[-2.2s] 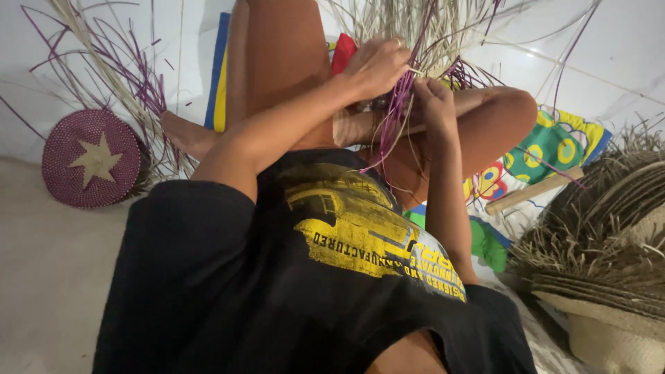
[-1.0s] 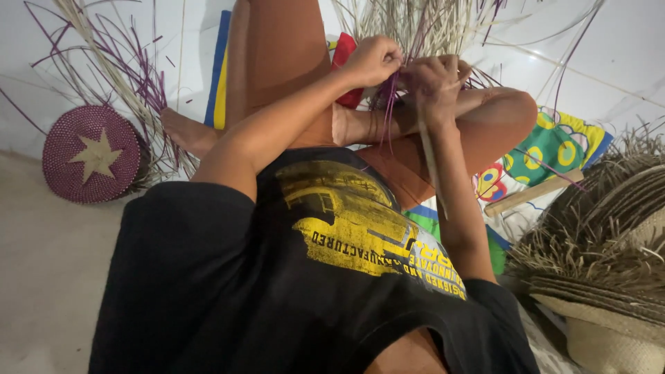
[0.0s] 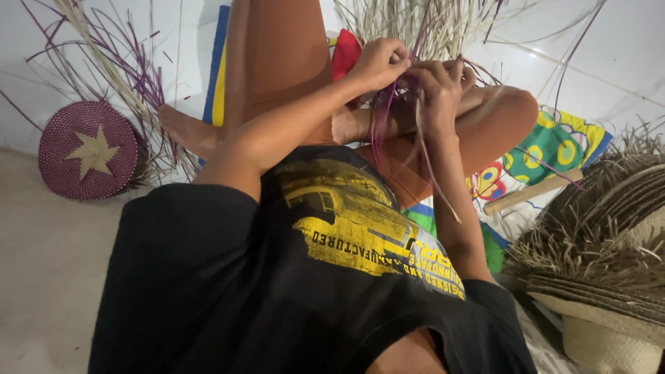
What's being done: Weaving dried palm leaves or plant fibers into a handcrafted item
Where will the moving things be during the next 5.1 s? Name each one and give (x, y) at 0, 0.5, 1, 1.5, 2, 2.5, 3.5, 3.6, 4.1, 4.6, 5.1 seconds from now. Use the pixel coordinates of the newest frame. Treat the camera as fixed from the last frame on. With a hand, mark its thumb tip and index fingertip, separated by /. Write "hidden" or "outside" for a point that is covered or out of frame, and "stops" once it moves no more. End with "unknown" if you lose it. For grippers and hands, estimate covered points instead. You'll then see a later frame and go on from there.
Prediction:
purple and cream straw weaving with loose strands: (416, 71) (416, 69) (416, 70) (415, 70) (416, 73) (416, 72) (419, 75) (419, 76) (420, 72) (413, 74) (439, 74)
left hand: (405, 63)/(403, 63) (405, 64)/(404, 58) (409, 68)/(406, 64) (409, 67)/(409, 63) (410, 68)/(406, 69) (410, 70)/(409, 67) (414, 80)/(413, 78) (415, 79)/(415, 76) (415, 72)/(410, 69) (415, 83)/(410, 74) (430, 82)/(426, 77)
right hand: (413, 75)/(407, 71) (415, 78)/(415, 70) (415, 79)/(419, 71) (419, 78)/(424, 76) (417, 89)/(415, 78) (418, 80)/(419, 75) (427, 78)/(431, 74) (425, 77)/(431, 74) (423, 86)/(427, 77) (453, 42)/(495, 22) (448, 92)/(449, 87)

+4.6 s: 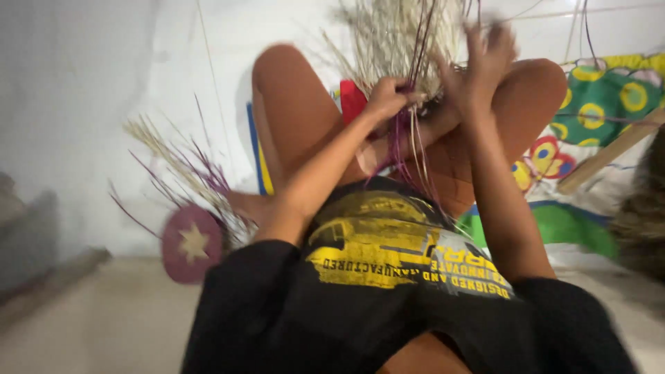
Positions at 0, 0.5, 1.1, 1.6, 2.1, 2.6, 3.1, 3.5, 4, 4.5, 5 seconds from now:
purple and cream straw weaving with loose strands: (418, 91) (436, 83) (434, 86) (438, 87) (435, 84) (433, 83) (432, 83) (430, 84) (426, 82) (432, 80) (432, 82)
left hand: (422, 98)/(416, 93) (432, 93)/(428, 90) (431, 99)/(421, 76) (411, 91)/(399, 82) (428, 90)/(415, 87) (414, 94)/(411, 90) (410, 91)/(408, 91) (408, 94)/(407, 93) (409, 91)/(406, 90) (414, 89)/(414, 83) (416, 92)/(418, 86)
right hand: (430, 56)/(457, 24) (450, 95)/(449, 90) (441, 103)/(442, 97) (411, 118)/(409, 99) (431, 93)/(424, 104) (437, 96)/(433, 105) (422, 85)/(426, 80) (418, 98)/(422, 91) (417, 91)/(425, 86) (427, 87)/(429, 84) (430, 93)/(428, 90)

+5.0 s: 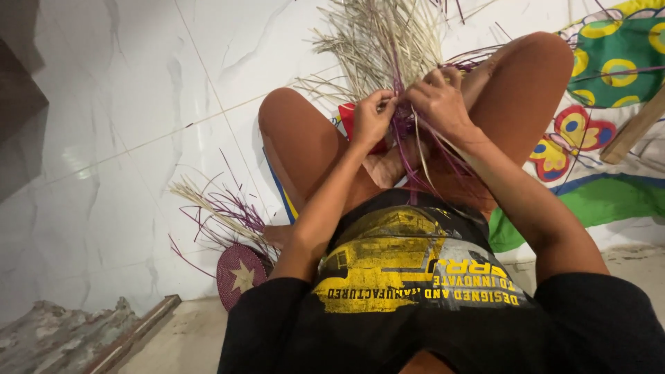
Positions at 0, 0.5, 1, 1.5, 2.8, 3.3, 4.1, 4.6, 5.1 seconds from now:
purple and cream straw weaving with loose strands: (405, 89) (404, 92) (403, 94) (402, 93) (403, 92) (406, 91) (407, 92) (408, 92) (415, 75)
left hand: (396, 103)/(396, 97) (395, 102)/(395, 97) (396, 104)/(396, 98) (397, 101)/(397, 97) (405, 103)/(403, 97) (401, 100)/(401, 97) (401, 99)/(400, 95) (404, 77)/(402, 98) (415, 84)/(412, 84)
right hand: (405, 102)/(401, 100) (406, 103)/(404, 99) (407, 107)/(403, 106) (409, 109)/(410, 105) (403, 88)/(410, 84) (412, 105)/(411, 105) (413, 97)/(416, 97) (406, 135)/(421, 133) (436, 47)/(459, 15)

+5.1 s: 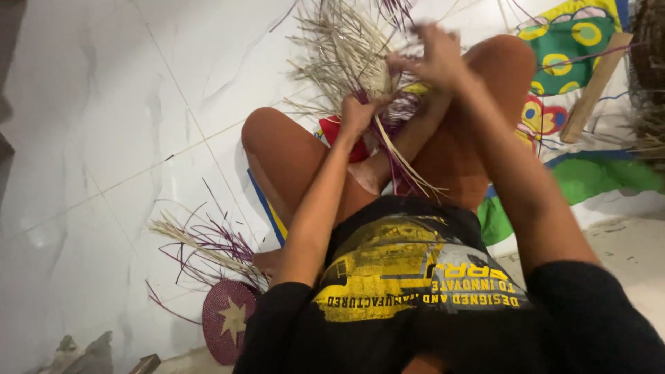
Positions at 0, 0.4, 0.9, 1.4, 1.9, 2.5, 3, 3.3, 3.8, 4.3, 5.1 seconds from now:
purple and cream straw weaving with loose strands: (378, 91) (336, 42) (312, 34) (348, 48) (404, 87) (418, 90) (414, 87) (400, 86) (404, 64) (374, 67) (364, 71)
left hand: (380, 100)/(377, 100) (352, 52)/(350, 59) (318, 42)/(316, 43) (352, 53)/(346, 68) (414, 87)/(399, 98) (422, 97)/(409, 113) (416, 92)/(407, 112) (406, 90)/(395, 114) (382, 111)/(419, 123) (304, 70)/(322, 58) (329, 100)/(326, 92)
right hand: (394, 65)/(410, 37) (379, 42)/(379, 33) (368, 86)/(359, 53) (412, 86)/(408, 54) (479, 176)/(486, 133) (372, 27)/(390, 16) (414, 120)/(461, 83) (434, 142)/(448, 85) (443, 115)/(452, 62) (411, 116)/(414, 76) (401, 118)/(400, 80)

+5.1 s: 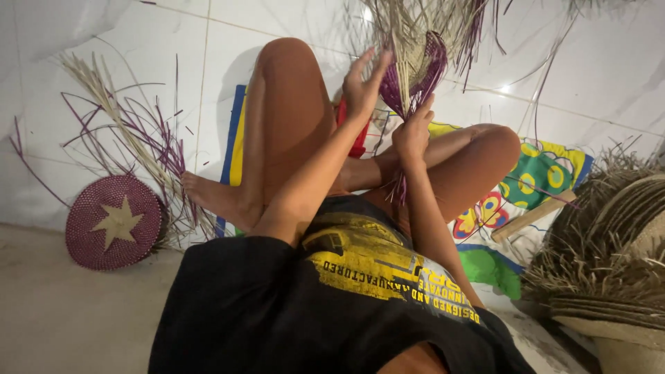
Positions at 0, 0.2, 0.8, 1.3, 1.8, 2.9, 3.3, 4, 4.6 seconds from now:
purple and cream straw weaving with loose strands: (412, 64) (406, 69) (407, 76) (407, 76) (399, 76) (405, 68) (420, 91) (409, 84) (408, 77)
left hand: (385, 61)/(376, 52) (384, 68)/(380, 65) (376, 73)/(381, 80) (392, 84)/(384, 83) (388, 80)/(380, 82) (401, 75)/(396, 78) (420, 99)/(404, 102) (385, 81)/(388, 72) (384, 90)/(384, 80)
right hand: (407, 128)/(433, 97) (405, 132)/(432, 100) (429, 93)/(433, 88) (419, 7)/outside (373, 128)/(430, 82) (447, 120)/(457, 119) (416, 138)/(423, 139) (394, 106)/(401, 109) (396, 99)/(403, 105)

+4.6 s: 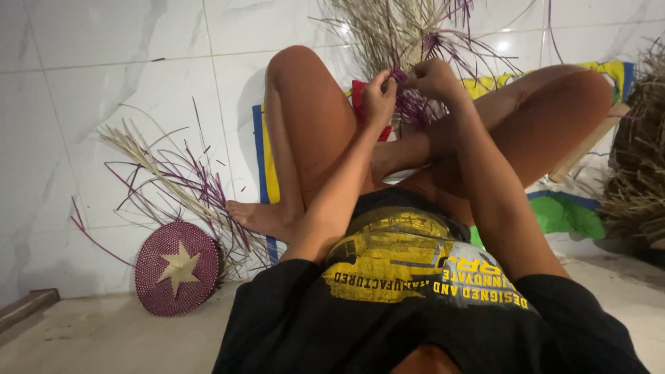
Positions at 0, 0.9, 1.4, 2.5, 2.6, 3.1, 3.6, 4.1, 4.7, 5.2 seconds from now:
purple and cream straw weaving with loose strands: (414, 60) (422, 81) (420, 77) (458, 79) (455, 80) (434, 90) (431, 92) (432, 89) stops
left hand: (392, 82)/(389, 71) (411, 93)/(404, 84) (404, 102)/(400, 91) (430, 109)/(425, 80) (438, 107)/(424, 83) (427, 86)/(420, 104) (416, 71)/(404, 99) (402, 52)/(396, 59) (420, 96)/(421, 97) (418, 84)/(418, 92)
right hand: (408, 85)/(416, 89) (478, 71)/(483, 69) (440, 153)/(450, 148) (500, 91)/(492, 75) (499, 94)/(488, 77) (539, 91)/(535, 84) (430, 140)/(419, 136) (443, 69)/(439, 63) (406, 80)/(410, 75) outside

